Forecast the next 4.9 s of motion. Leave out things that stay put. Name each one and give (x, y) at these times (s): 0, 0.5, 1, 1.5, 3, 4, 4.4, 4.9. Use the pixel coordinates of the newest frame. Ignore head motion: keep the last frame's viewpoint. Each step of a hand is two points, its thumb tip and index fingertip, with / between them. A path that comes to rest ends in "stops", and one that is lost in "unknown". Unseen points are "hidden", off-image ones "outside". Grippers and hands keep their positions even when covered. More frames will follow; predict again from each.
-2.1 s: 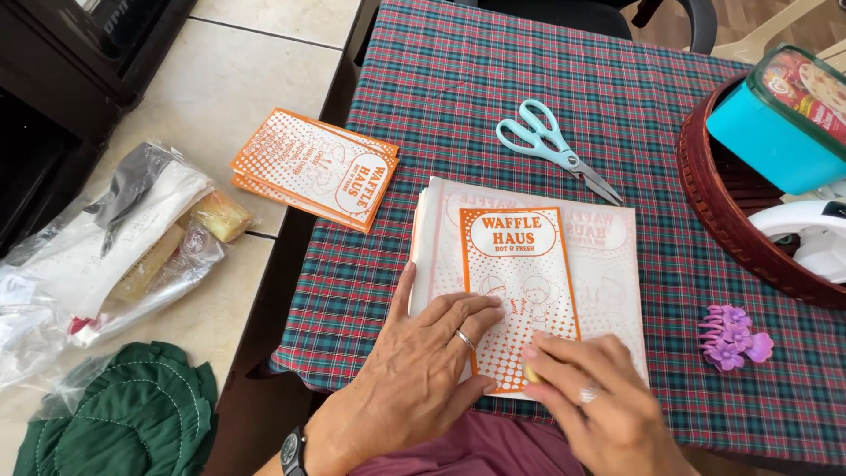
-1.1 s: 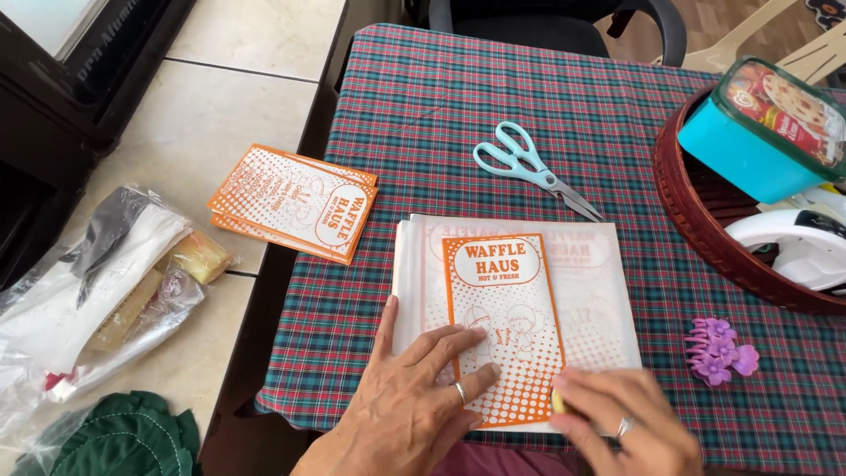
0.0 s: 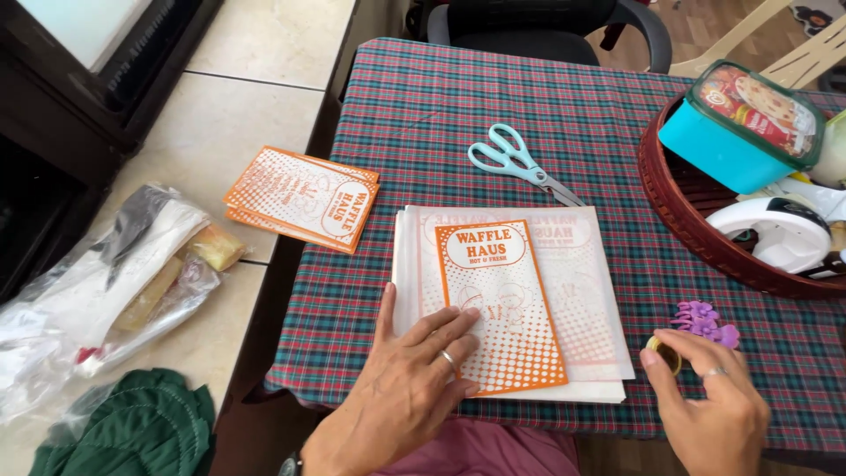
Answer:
folded orange Waffle Haus paper bag: (500, 305) (496, 371) (305, 190) stops
small yellow bottle cap: (664, 354) (646, 356) (646, 356) (640, 350) stops
printed translucent Waffle Haus paper sheet: (558, 291) (558, 291) (558, 291) (558, 291) (502, 300) (473, 310) (477, 300) (497, 296)
left hand: (481, 384)/(477, 341) (444, 437)/(455, 398) (264, 185)/(212, 168) (410, 361)/(388, 295) (434, 396)/(404, 349) (433, 403)/(391, 341) (419, 403)/(384, 345) (424, 402)/(382, 341)
right hand: (649, 349)/(655, 334) (630, 348)/(640, 331) (628, 351)/(642, 331) (621, 377)/(635, 333) (593, 408)/(619, 334) (496, 258)/(494, 192) (627, 416)/(639, 320) (602, 418)/(628, 327)

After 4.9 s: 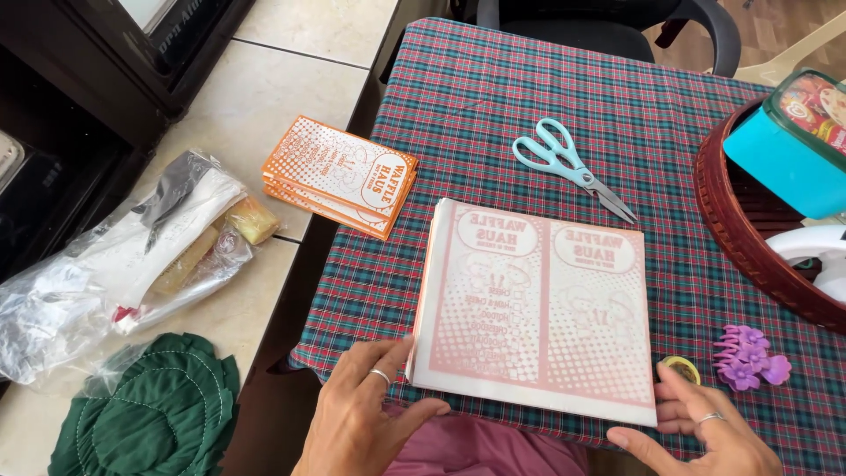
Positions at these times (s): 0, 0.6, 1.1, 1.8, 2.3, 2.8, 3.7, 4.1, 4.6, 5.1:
left hand: (444, 401)/(407, 335) (447, 395)/(428, 361) (445, 390)/(430, 360) (550, 409)/(543, 382) (548, 411)/(534, 380) (433, 393)/(418, 354) (435, 387)/(418, 350) (435, 383)/(425, 358) (439, 387)/(429, 365) (436, 385)/(428, 365)
right hand: (625, 439)/(664, 348) (642, 430)/(630, 377) (634, 428)/(643, 378) (543, 250)/(551, 211) (549, 253)/(564, 200) (636, 430)/(660, 367) (641, 436)/(649, 383) (639, 438)/(644, 388) (643, 434)/(643, 383) (645, 435)/(644, 381)

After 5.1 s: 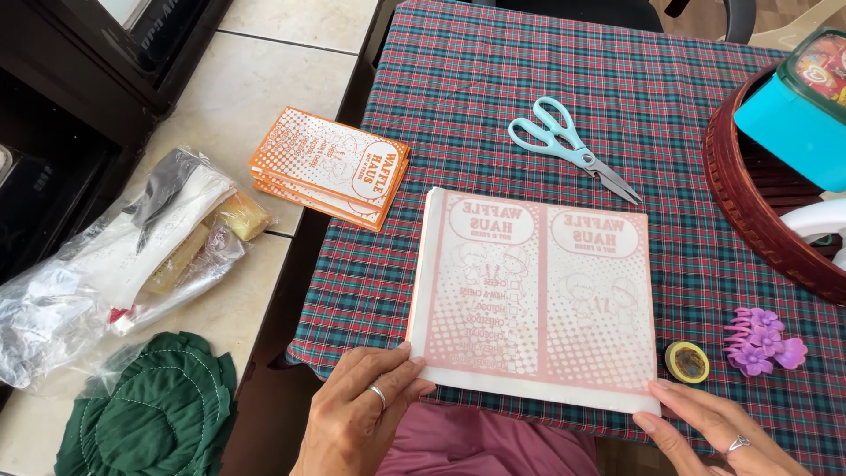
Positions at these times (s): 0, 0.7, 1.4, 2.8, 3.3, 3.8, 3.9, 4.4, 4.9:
left hand: (431, 381)/(421, 361) (432, 377)/(422, 362) (437, 373)/(420, 364) (457, 380)/(444, 365) (455, 368)/(444, 361) (446, 386)/(429, 364) (438, 383)/(421, 368) (441, 376)/(420, 361) (432, 363)/(422, 359)
right hand: (652, 426)/(651, 370) (583, 403)/(594, 380) (539, 395)/(540, 376) (542, 383)/(542, 373) (537, 387)/(541, 373) (534, 387)/(537, 376) (534, 386)/(537, 376) stops

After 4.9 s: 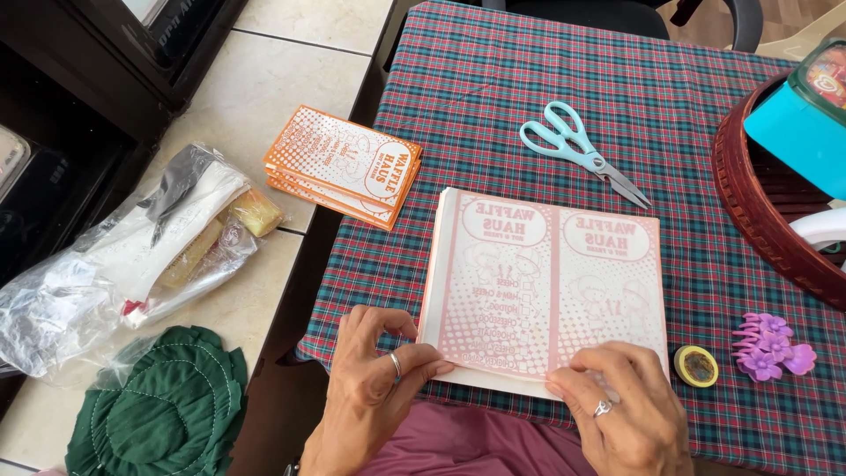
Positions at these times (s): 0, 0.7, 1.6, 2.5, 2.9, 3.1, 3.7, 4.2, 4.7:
left hand: (447, 359)/(438, 355) (447, 350)/(432, 363) (443, 352)/(427, 368) (474, 387)/(472, 370) (466, 380)/(517, 367) (473, 384)/(534, 370) (480, 387)/(550, 370) (472, 380)/(554, 368) (446, 369)/(555, 368)
right hand: (554, 382)/(557, 374) (556, 380)/(561, 372) (555, 385)/(553, 374) (554, 382)/(553, 369) (571, 384)/(566, 374) (567, 386)/(569, 378) (591, 383)/(596, 381) (610, 388)/(608, 381) (652, 392)/(654, 373)

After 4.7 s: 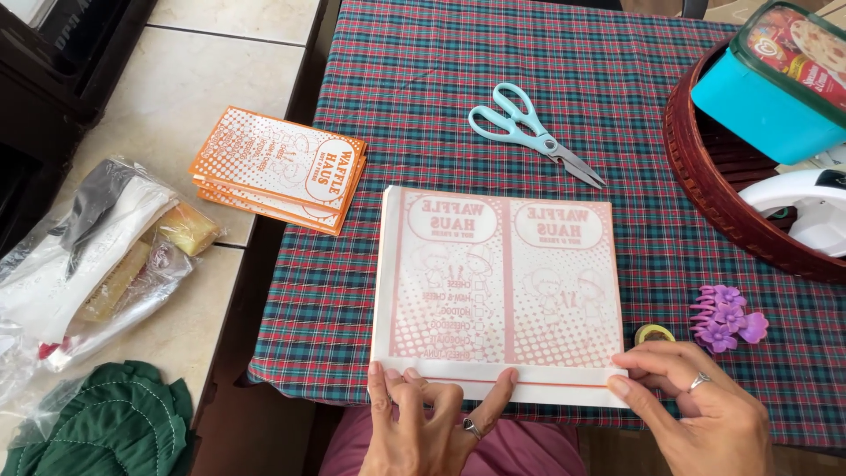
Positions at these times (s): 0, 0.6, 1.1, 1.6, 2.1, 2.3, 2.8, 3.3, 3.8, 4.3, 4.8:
small yellow bottle cap: (654, 340) (669, 348) (624, 387) (620, 386) (624, 383) (543, 382) (508, 386) (489, 383) (465, 380) stops
left hand: (405, 379)/(513, 370) (427, 392)/(513, 372) (444, 402)/(511, 371) (450, 402)/(510, 370) (458, 407)/(512, 368) (461, 409)/(509, 372) (427, 417)/(462, 370) (447, 375)/(434, 355) (441, 362)/(439, 359) (424, 353)/(423, 357) (490, 401)/(468, 395)
right hand: (616, 381)/(617, 362) (646, 356)/(662, 343) (600, 405)/(608, 376) (599, 395)/(607, 372) (610, 400)/(619, 369) (532, 399)/(541, 374) (490, 410)/(503, 366) (472, 410)/(483, 364) (444, 406)/(458, 366) (437, 413)/(454, 358) (492, 407)/(501, 374)

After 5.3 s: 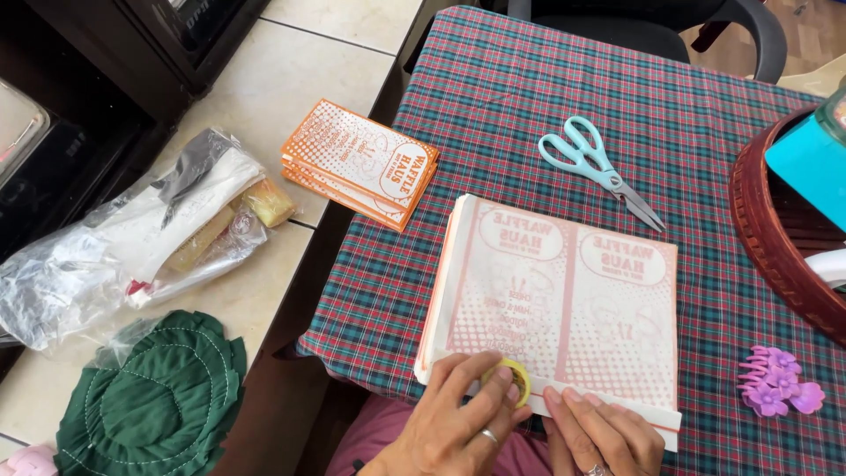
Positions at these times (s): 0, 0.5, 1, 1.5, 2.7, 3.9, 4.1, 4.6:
small yellow bottle cap: (509, 382) (422, 340) (411, 344) (406, 350) (561, 394) (598, 420) (712, 422) (697, 415)
left hand: (527, 409)/(515, 397) (437, 359)/(435, 351) (442, 358)/(440, 349) (439, 359)/(439, 348) (544, 419)/(552, 394) (524, 414)/(509, 379) (536, 432)/(508, 377) (508, 387)/(481, 414)
right hand: (551, 405)/(553, 394) (560, 407)/(547, 397) (565, 400)/(549, 393) (574, 406)/(546, 393) (568, 413)/(576, 400) (590, 426)/(610, 410) (690, 428)/(711, 417) (707, 417)/(729, 400)

